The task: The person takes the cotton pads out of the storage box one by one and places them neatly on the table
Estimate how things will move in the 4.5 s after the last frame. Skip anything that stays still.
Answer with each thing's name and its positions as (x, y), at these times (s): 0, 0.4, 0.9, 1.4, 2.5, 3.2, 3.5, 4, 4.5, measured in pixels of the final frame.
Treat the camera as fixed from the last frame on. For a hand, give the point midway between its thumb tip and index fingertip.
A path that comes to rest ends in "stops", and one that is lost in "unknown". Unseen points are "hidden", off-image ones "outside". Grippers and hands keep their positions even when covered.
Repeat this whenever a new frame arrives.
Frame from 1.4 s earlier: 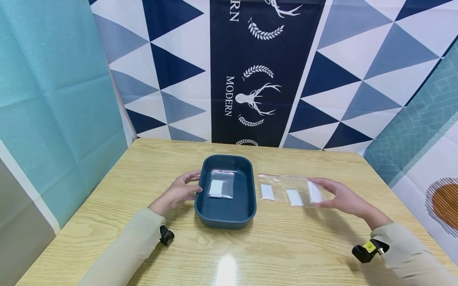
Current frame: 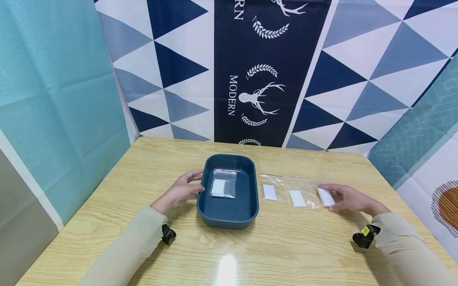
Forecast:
right hand: (330, 198) (330, 199) (333, 185) (326, 179) (292, 172) (274, 163) (269, 159) (261, 155) (250, 151)

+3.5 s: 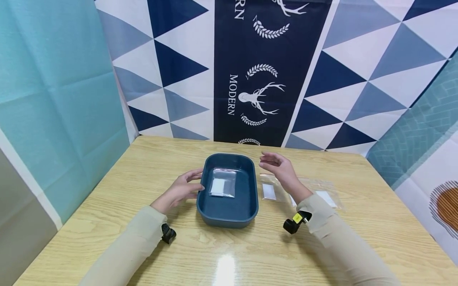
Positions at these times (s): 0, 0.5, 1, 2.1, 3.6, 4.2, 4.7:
right hand: (269, 158) (261, 154) (250, 150) (233, 149) (222, 182) (224, 183) (223, 178)

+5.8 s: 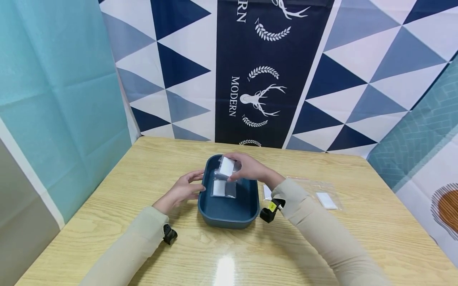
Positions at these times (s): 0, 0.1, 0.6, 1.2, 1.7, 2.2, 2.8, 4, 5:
cotton pad in clear zip bag: (228, 167) (229, 168) (245, 172) (270, 182) (277, 201) (278, 218) (279, 228) stops
right hand: (232, 167) (234, 168) (249, 172) (273, 182) (282, 202) (281, 219) (281, 231) (281, 205) (263, 180)

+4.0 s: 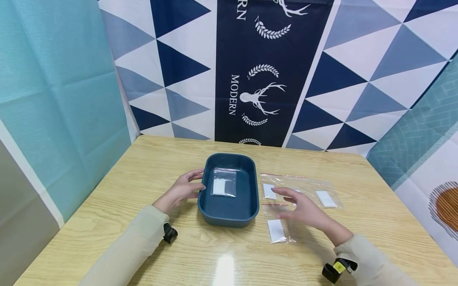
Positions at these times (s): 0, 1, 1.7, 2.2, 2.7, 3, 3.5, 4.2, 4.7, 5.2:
right hand: (281, 203) (263, 178) (249, 170) (241, 164) (236, 160) (233, 158) (231, 155) (227, 158) (226, 169) (224, 182)

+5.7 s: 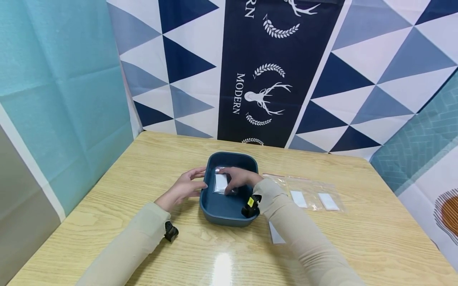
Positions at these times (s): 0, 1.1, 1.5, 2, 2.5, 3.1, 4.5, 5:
cotton pad in clear zip bag: (223, 181) (228, 165) (236, 162) (250, 165) (269, 181) (296, 200) (315, 236) (315, 236)
right hand: (228, 182) (234, 166) (242, 162) (254, 165) (271, 181) (298, 200) (317, 237) (317, 238)

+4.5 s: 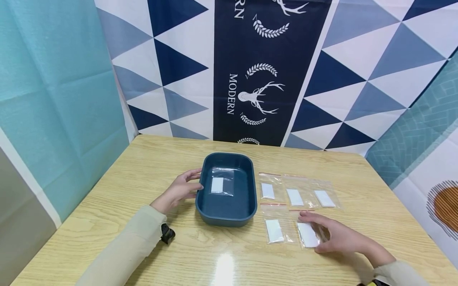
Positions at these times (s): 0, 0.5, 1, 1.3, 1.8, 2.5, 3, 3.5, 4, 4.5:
right hand: (313, 234) (312, 235) (311, 221) (308, 210) (297, 196) (280, 181) (270, 169) (260, 160) (248, 150) (240, 147)

